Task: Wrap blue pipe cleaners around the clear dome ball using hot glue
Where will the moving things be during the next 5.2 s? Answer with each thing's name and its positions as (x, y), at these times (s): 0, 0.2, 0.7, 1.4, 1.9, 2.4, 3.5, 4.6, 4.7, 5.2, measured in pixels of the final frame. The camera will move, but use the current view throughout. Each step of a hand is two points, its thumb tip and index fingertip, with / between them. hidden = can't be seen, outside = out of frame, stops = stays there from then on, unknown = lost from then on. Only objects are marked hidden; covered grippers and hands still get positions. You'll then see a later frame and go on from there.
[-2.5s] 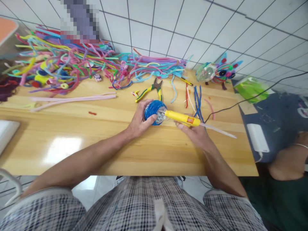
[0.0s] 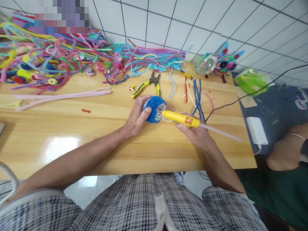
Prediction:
left hand: (150, 110)/(152, 97) (153, 112)/(152, 97) (154, 114)/(152, 97) (155, 114)/(152, 97) stops

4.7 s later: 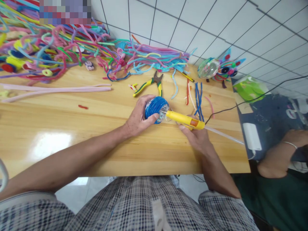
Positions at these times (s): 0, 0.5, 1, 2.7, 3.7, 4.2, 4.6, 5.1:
yellow hot glue gun: (186, 120) (187, 119) (186, 120) (231, 107) stops
blue pipe cleaner: (201, 101) (201, 101) (201, 101) (201, 101) (191, 78) (201, 69) (203, 78) (219, 85)
right hand: (178, 125)/(180, 125) (179, 124)/(181, 125) (178, 125)/(180, 124) (222, 115)/(225, 115) (180, 115)/(181, 112) (164, 104)/(170, 105) (163, 104)/(169, 105) (162, 105)/(169, 105)

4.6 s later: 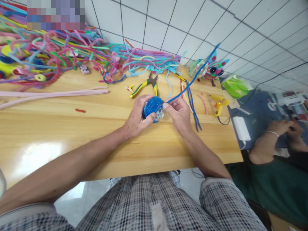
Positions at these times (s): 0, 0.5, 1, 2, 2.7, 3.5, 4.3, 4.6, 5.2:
blue pipe cleaner: (195, 77) (209, 83) (206, 88) (193, 80) (187, 85) (168, 79) (173, 89) stops
left hand: (156, 115)/(154, 98) (156, 116)/(154, 98) (156, 115)/(154, 98) (156, 114)/(152, 100) (155, 114)/(152, 100) (154, 112)/(151, 99) (151, 112)/(151, 99) stops
right hand: (161, 103)/(166, 103) (160, 104)/(166, 104) (160, 104)/(167, 105) (157, 107)/(164, 105) (158, 105)/(164, 106) (157, 117)/(156, 108) (154, 117)/(153, 109) stops

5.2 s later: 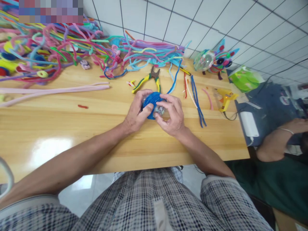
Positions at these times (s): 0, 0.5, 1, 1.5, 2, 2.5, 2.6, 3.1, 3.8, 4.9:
blue pipe cleaner: (174, 82) (173, 79) (176, 90) (180, 91) (182, 92) (182, 93) (183, 92) (175, 104) (175, 105) (172, 105)
right hand: (156, 113)/(155, 104) (159, 112)/(158, 102) (165, 101)/(164, 103) (164, 101)/(165, 106) (164, 101)/(164, 105) (162, 103)/(162, 107) (162, 102)/(163, 105) (163, 101)/(165, 106) (160, 103)/(163, 106) (160, 104)/(164, 105)

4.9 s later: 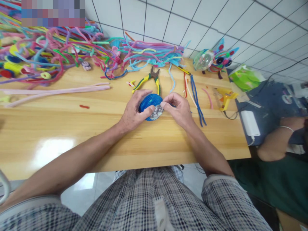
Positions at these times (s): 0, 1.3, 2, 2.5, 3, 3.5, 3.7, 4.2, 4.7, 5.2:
blue pipe cleaner: (172, 105) (164, 103) (163, 104) (162, 105) (162, 102) stops
left hand: (155, 108)/(153, 93) (153, 105)/(156, 95) (155, 106)/(153, 94) (157, 106)/(153, 96) (153, 102)/(150, 92) (154, 105)/(153, 94) (157, 105)/(153, 95) (153, 99)/(150, 91) (153, 98)/(150, 90) (151, 105)/(153, 89)
right hand: (160, 103)/(164, 105) (159, 104)/(165, 106) (160, 104)/(164, 107) (159, 105)/(163, 107) (159, 104)/(163, 106) (158, 104)/(164, 106) (158, 104)/(163, 106) (155, 108)/(155, 100) (150, 114)/(153, 97) (153, 112)/(156, 97)

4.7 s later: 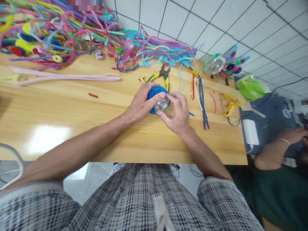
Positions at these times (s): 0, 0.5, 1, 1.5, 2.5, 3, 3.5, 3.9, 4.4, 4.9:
yellow hot glue gun: (233, 103) (233, 103) (233, 103) (233, 103) (233, 103) (224, 102) (202, 102) (196, 101) (193, 102) (192, 102)
blue pipe cleaner: (169, 100) (171, 100) (174, 100) (175, 100) (181, 87) stops
left hand: (164, 95)/(160, 87) (160, 102)/(163, 86) (165, 110)/(168, 88) (164, 110)/(172, 96) (162, 110)/(169, 94) stops
right hand: (158, 111)/(164, 94) (161, 109)/(167, 94) (164, 110)/(168, 94) (166, 109)/(168, 94) (228, 112)/(238, 111) unknown

